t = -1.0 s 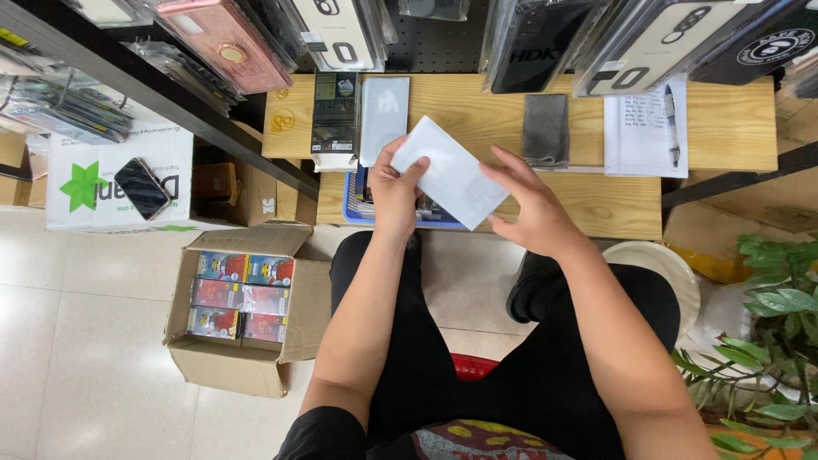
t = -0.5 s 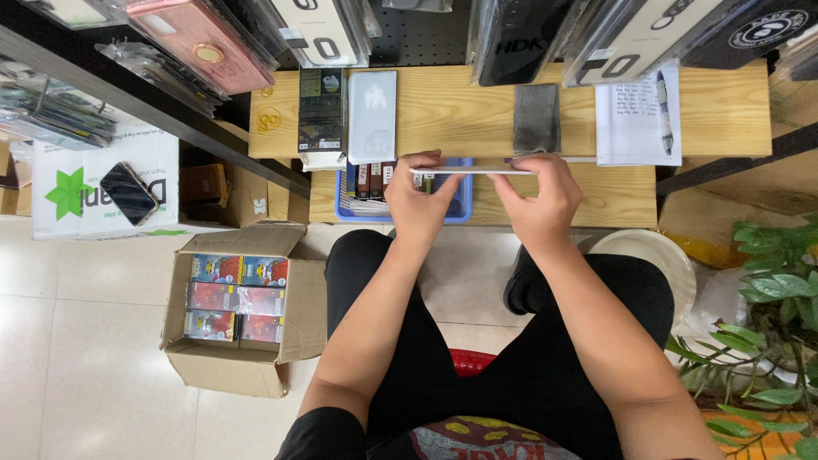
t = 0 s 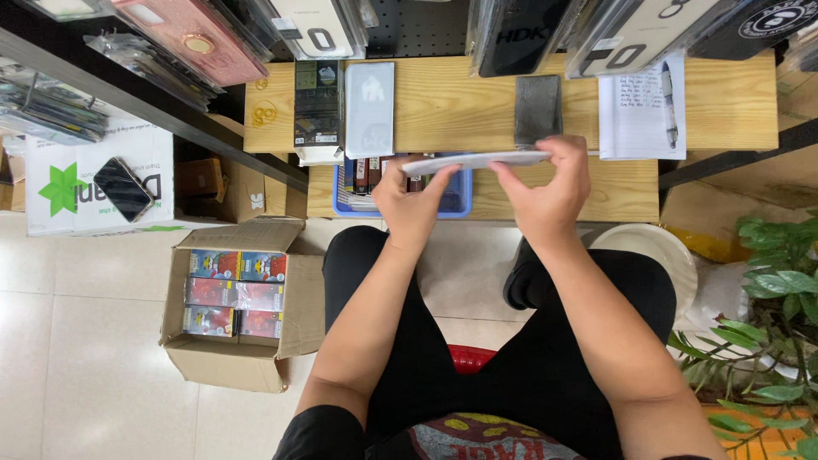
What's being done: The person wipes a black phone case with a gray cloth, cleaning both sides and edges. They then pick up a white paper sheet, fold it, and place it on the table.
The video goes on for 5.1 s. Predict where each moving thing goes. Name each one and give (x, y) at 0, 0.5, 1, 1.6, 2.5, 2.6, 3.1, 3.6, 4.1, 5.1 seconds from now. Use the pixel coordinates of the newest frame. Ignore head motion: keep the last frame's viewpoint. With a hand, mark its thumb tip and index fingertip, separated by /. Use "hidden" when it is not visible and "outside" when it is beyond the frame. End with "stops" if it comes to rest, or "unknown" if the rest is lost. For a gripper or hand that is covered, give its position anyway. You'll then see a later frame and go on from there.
white paper sleeve: (476, 160) (480, 152) (450, 165) (459, 168) (465, 123) (464, 117) (465, 102) stops
white paper sleeve: (369, 110) (369, 110) (369, 110) (369, 110) (369, 110) (369, 110) (369, 110) (369, 110) (369, 110) (471, 178)
left hand: (453, 166)/(423, 166) (442, 161)/(425, 158) (417, 142)/(405, 132) (471, 171)/(466, 164) (452, 165)/(428, 147) (454, 164)/(435, 149) (438, 162)/(429, 151) (393, 145)/(430, 148) (365, 143)/(362, 159) (438, 141)/(468, 139)
right hand: (499, 156)/(542, 144) (507, 156)/(540, 126) (497, 176)/(496, 160) (482, 176)/(483, 183) (474, 150)/(476, 154) (474, 145)/(475, 150) (476, 139)/(492, 131) (495, 220)/(458, 174) (567, 122)/(547, 119) (476, 204)/(468, 207)

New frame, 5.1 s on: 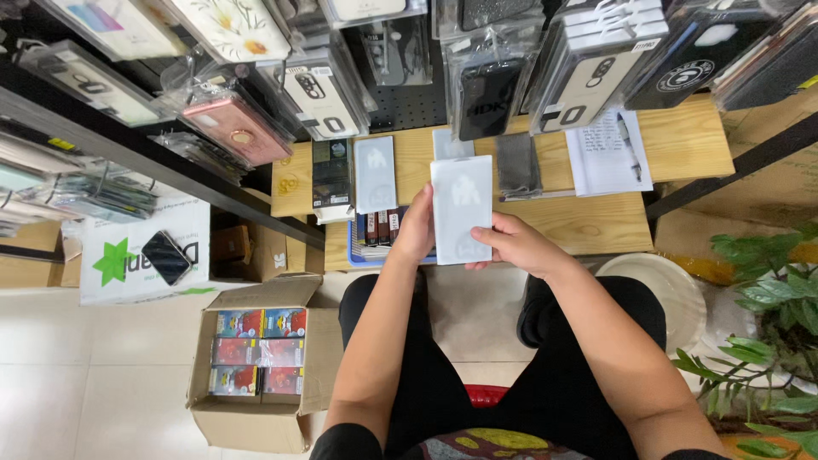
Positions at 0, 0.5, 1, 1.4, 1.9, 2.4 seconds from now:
white paper sleeve: (463, 210) (456, 184) (445, 175) (483, 203) (504, 222) (510, 232)
black glass screen protector: hidden hidden (437, 118) (500, 152) (524, 176) (537, 178)
left hand: (432, 181)/(458, 178) (433, 129)/(486, 146) (418, 126)/(476, 144) (471, 158)/(507, 173) (492, 179)/(532, 194) (501, 201)/(535, 205)
right hand: (470, 232)/(463, 235) (465, 222)/(464, 233) (455, 217)/(455, 217) (549, 153)/(531, 150) (528, 172)/(532, 174) (578, 159)/(523, 141)

